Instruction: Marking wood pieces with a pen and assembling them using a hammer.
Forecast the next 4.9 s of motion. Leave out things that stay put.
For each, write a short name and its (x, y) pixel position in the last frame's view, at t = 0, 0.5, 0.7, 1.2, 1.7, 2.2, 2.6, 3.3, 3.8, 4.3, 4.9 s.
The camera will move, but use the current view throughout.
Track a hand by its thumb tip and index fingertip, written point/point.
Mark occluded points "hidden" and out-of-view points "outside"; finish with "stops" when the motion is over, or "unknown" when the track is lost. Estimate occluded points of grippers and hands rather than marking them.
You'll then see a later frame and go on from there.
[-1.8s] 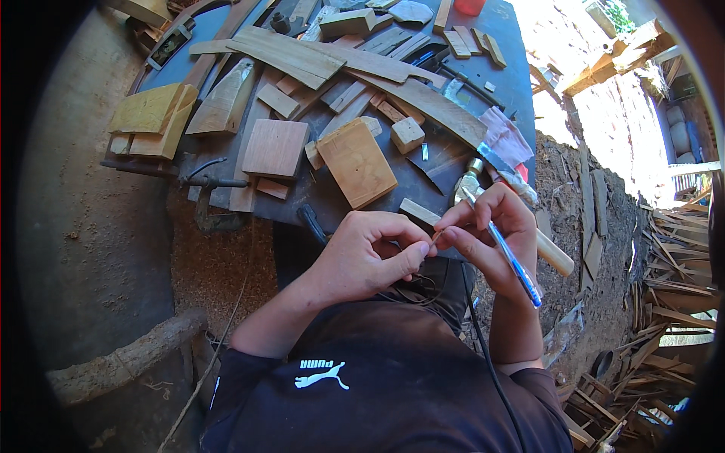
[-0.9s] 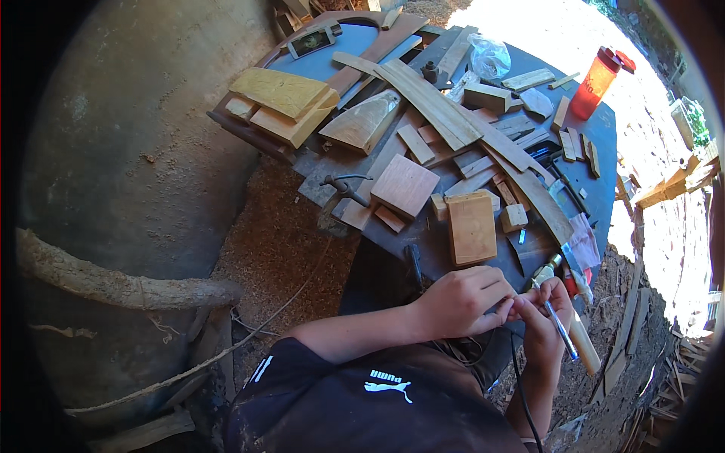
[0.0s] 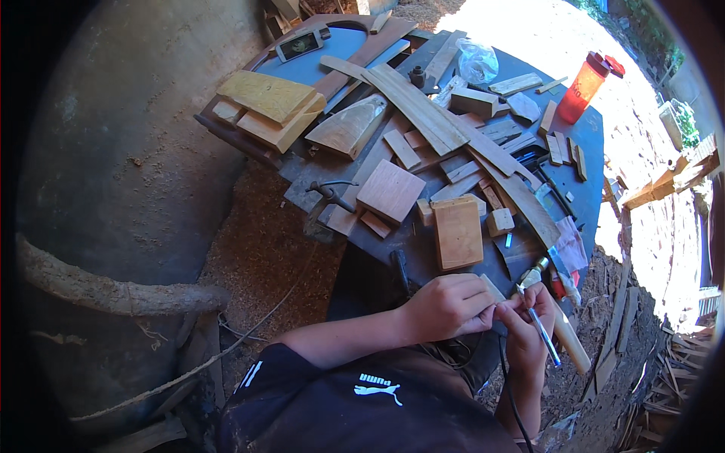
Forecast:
blue and clear ballpoint pen: (539, 326) (546, 331) (547, 334) (546, 339) (546, 328) (541, 324) (537, 327) (534, 329) (527, 327) (521, 338) (529, 371)
left hand: (487, 312)/(488, 303) (484, 295)/(484, 288) (487, 297)/(491, 289) (485, 308)/(490, 297) (485, 308)/(489, 298) (485, 314)/(492, 306) (482, 315)/(481, 311) (491, 313)/(487, 312) (488, 327)/(482, 324) (488, 345)/(482, 338) (484, 353)/(491, 344)
right hand: (501, 307)/(528, 299) (509, 310)/(535, 303) (512, 309)/(539, 307) (509, 309)/(540, 313) (505, 311)/(533, 305) (503, 314)/(524, 307) (498, 317)/(519, 309) (500, 315)/(520, 306) (499, 323)/(506, 308) (498, 337)/(509, 315) (498, 345)/(526, 332)

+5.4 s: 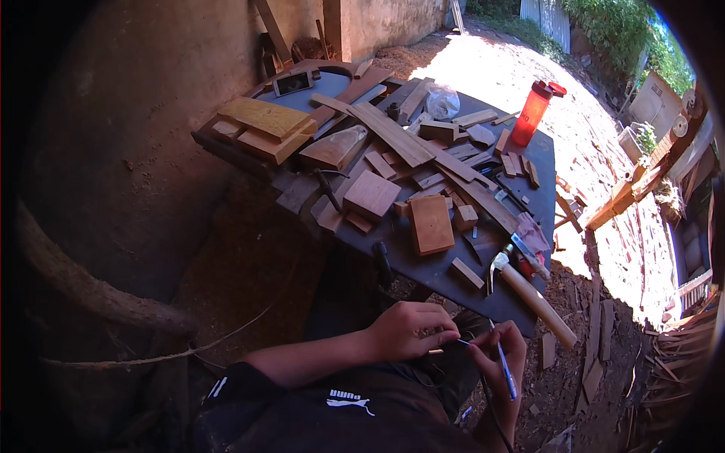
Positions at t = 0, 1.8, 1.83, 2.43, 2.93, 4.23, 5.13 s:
blue and clear ballpoint pen: (503, 361) (507, 198) (505, 200) (450, 220) stops
small metal nail: (462, 341) (408, 284) (408, 285) hidden hidden hidden (444, 267)
left hand: (453, 343)/(455, 334) (413, 290)/(411, 285) (412, 290)/(410, 284) (411, 284)/(413, 274) (429, 271)/(434, 256) (435, 265)/(451, 256) (433, 270)/(441, 259)
right hand: (471, 347)/(495, 340) (506, 218)/(512, 216) (505, 218)/(511, 215) (462, 279)/(471, 269) (461, 283)/(464, 267) (454, 284)/(462, 272) (453, 284)/(464, 271)

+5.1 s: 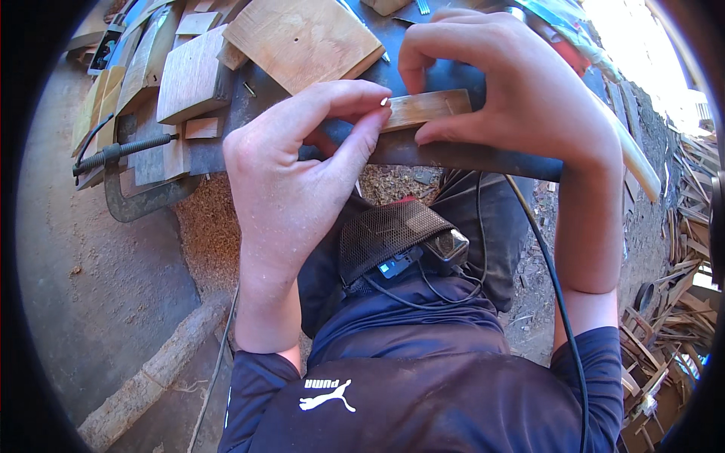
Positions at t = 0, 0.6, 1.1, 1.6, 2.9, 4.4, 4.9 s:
small metal nail: (385, 102) (382, 94) (385, 85) (385, 87) hidden hidden (452, 98)
short pale wooden strip: (426, 109) (419, 103) (419, 99) (421, 98) (432, 120) (471, 124) (491, 115)
claw hammer with wooden handle: (612, 122) (576, 104) (577, 123) (518, 118) (529, 123) (533, 109) (596, 189)
left hand: (367, 119)/(369, 88) (377, 108)/(373, 91) (379, 99)/(359, 43) (386, 98)/(352, 53) (387, 114)/(397, 91) (444, 118)/(444, 106) (450, 113)/(444, 90)
right hand: (420, 136)/(434, 97) (550, 90)/(544, 47) (554, 106)/(541, 19) (485, 109)/(449, 18) (493, 125)/(508, 82) (500, 131)/(521, 100) (561, 170)/(556, 112)

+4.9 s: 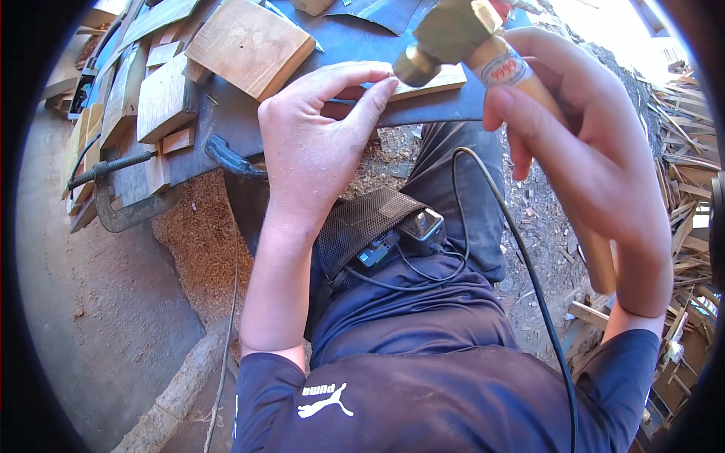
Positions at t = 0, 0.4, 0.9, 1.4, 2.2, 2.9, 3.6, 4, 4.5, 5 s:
small metal nail: (392, 75) (397, 72) (404, 68) (400, 73) (403, 82) (409, 77) (399, 81) (398, 82) (395, 104) (411, 124)
short pale wooden strip: (432, 82) (430, 79) (433, 77) (430, 82) (426, 82) (433, 76) (427, 79) (428, 78) (426, 115) (444, 195)
claw hammer with wooden handle: (534, 108) (519, 106) (571, 91) (525, 132) (507, 131) (579, 141) (522, 121) (521, 39) (490, 60) (500, 62)
left hand: (392, 87)/(383, 69) (394, 85)/(383, 68) (399, 84)/(394, 71) (400, 95)/(396, 75) (402, 101)/(378, 60) (405, 101)/(380, 64) (399, 102)/(372, 63) (394, 102)/(375, 60) (384, 124)/(383, 76) (408, 222)/(396, 90)
right hand: (496, 103)/(483, 56) (500, 85)/(497, 21) (520, 75)/(527, 21) (494, 110)/(500, 67) (489, 105)/(500, 60) (528, 84)/(552, 35) (482, 103)/(498, 55) (489, 40)/(485, 8) (455, 55)/(447, 29) (448, 159)/(430, 145)

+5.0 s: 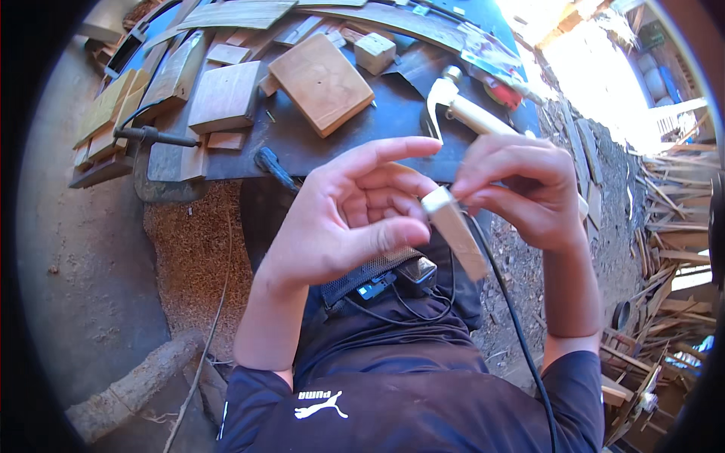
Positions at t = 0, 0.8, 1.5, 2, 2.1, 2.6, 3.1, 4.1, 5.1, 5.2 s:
small metal nail: (434, 179) (470, 228) (413, 181) (423, 183) (426, 183) hidden hidden hidden (429, 111) (431, 110)
short pale wooden strip: (455, 232) (430, 256) (392, 212) (402, 224) (413, 221) (467, 186) (457, 167) (446, 134) (442, 125) (443, 125)
brown wooden block with attached leg: (321, 84) (321, 84) (321, 84) (321, 84) (321, 84) (320, 83) (330, 80) (357, 118) (386, 170) (388, 170)
left hand: (430, 247)/(431, 152) (444, 246)/(475, 229) (379, 169)/(426, 192) (409, 191)/(424, 195) (425, 210)/(400, 182) (320, 143)/(303, 71) (357, 125)/(313, 45) (370, 154)/(328, 83) (394, 245)/(397, 76) (395, 248)/(398, 78)
right hand: (461, 207)/(451, 195) (449, 230)/(472, 224) (462, 143)/(468, 112) (420, 198)/(429, 185) (424, 198)/(428, 167) (490, 172)/(459, 141) (466, 173)/(461, 120) (450, 160)/(449, 120) (437, 142)/(435, 115) (439, 143)/(437, 115)

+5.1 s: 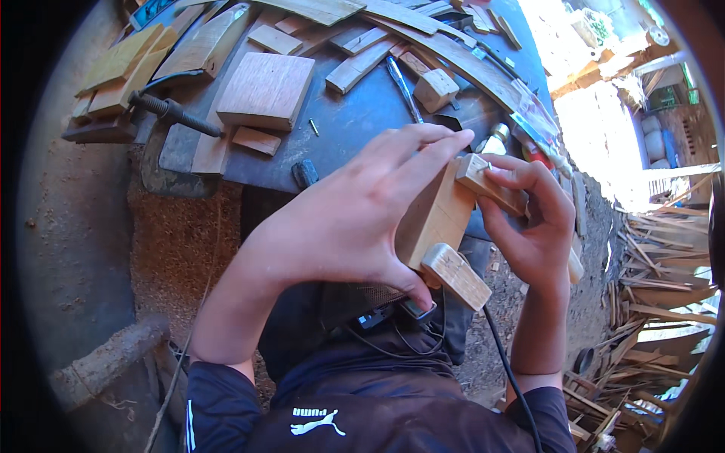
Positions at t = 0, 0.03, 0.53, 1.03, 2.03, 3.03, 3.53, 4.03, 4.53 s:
small metal nail: (484, 168) (485, 168) (476, 167) (468, 164) (457, 164) (461, 163) (463, 163) (468, 157) hidden
claw hammer with wooden handle: (532, 202) (532, 202) (532, 202) (532, 202) (532, 202) (584, 189) (584, 182) (679, 194) (573, 202)
left hand: (426, 289)/(476, 133) (427, 292)/(475, 134) (425, 304)/(462, 141) (446, 248)/(462, 138) (448, 184)/(454, 149) (458, 183)/(455, 151) stops
right hand: (483, 199)/(490, 174) (484, 200)/(491, 174) (482, 194)/(486, 171) (475, 194)/(481, 173) (536, 171)/(537, 150) (567, 189)/(563, 130) (581, 184)/(583, 126) (652, 186)/(653, 145) (581, 196)/(583, 143)

